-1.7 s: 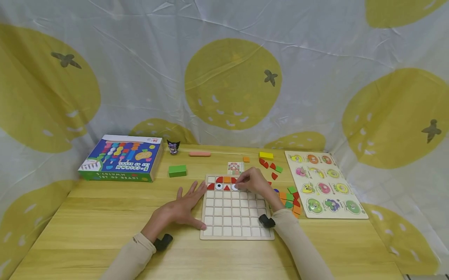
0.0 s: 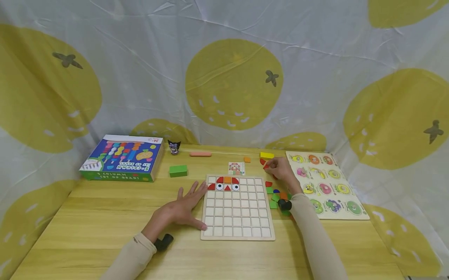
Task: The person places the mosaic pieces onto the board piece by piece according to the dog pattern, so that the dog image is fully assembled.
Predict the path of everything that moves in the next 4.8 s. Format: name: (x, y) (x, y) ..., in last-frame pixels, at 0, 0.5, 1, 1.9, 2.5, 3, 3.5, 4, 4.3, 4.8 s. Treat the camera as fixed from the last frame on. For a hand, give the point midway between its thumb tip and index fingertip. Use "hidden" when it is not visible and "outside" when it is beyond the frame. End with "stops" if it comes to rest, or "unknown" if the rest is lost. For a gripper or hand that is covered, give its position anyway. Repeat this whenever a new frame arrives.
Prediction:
red quarter-circle tile: (266, 166) (267, 172) (256, 182) (244, 187) stops
right hand: (262, 169) (263, 171) (250, 179) (238, 186) (245, 181) (265, 187) (266, 190) stops

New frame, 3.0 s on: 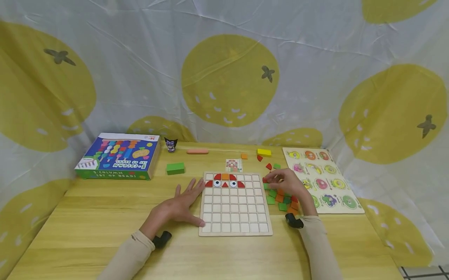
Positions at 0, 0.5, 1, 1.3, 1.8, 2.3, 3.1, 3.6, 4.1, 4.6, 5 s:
green square tile: (267, 186) (267, 186) (267, 186) (267, 186) (267, 186) (268, 186) (262, 182) (223, 192) (210, 191) stops
right hand: (262, 184) (263, 187) (262, 186) (262, 186) (263, 188) (263, 188) (257, 180) (218, 191) (206, 190) (207, 196) (203, 201)

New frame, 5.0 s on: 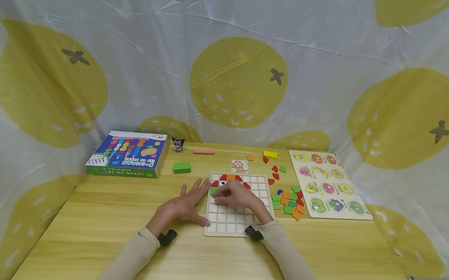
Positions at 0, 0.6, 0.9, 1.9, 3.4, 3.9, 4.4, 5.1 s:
red quarter-circle tile: (271, 181) (271, 181) (271, 181) (271, 181) (252, 186) (235, 193) (224, 192) (223, 191)
right hand: (209, 201) (210, 199) (212, 198) (267, 182) (245, 184) (230, 192) (221, 189) (220, 187)

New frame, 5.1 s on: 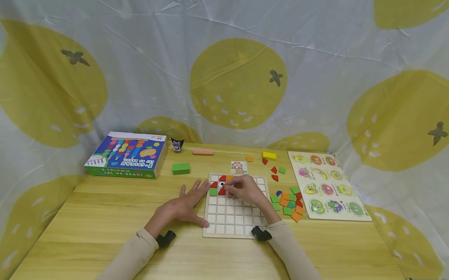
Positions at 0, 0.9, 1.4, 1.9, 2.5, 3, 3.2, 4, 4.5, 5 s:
red quarter-circle tile: (275, 177) (275, 177) (275, 177) (275, 177) (275, 178) (275, 181) (273, 182) (244, 192) (240, 196) (238, 193)
right hand: (219, 188) (220, 190) (240, 180) (269, 177) (270, 180) (271, 185) (270, 184) (237, 195) (237, 199) (234, 196)

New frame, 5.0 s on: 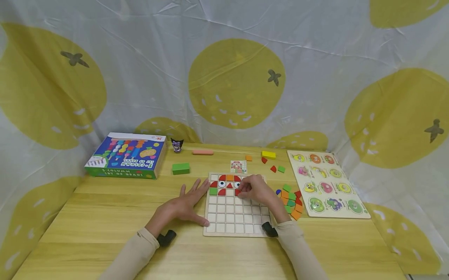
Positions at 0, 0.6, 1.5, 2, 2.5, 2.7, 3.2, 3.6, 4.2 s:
green square tile: hidden hidden hidden hidden hidden (282, 172) (278, 174) (273, 179) (273, 180)
right hand: (234, 195) (233, 194) (223, 193) (234, 187) (268, 177) (273, 177) (275, 175) (269, 180) (269, 182)

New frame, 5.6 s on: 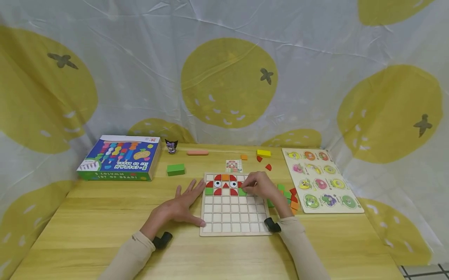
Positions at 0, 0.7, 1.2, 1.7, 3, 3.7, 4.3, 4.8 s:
red quarter-circle tile: (269, 167) (269, 167) (269, 167) (270, 172) (258, 178) (219, 194) (209, 199) (209, 200)
right hand: (237, 190) (248, 179) (263, 168) (265, 175) (254, 177) (214, 191) (206, 199) (207, 200)

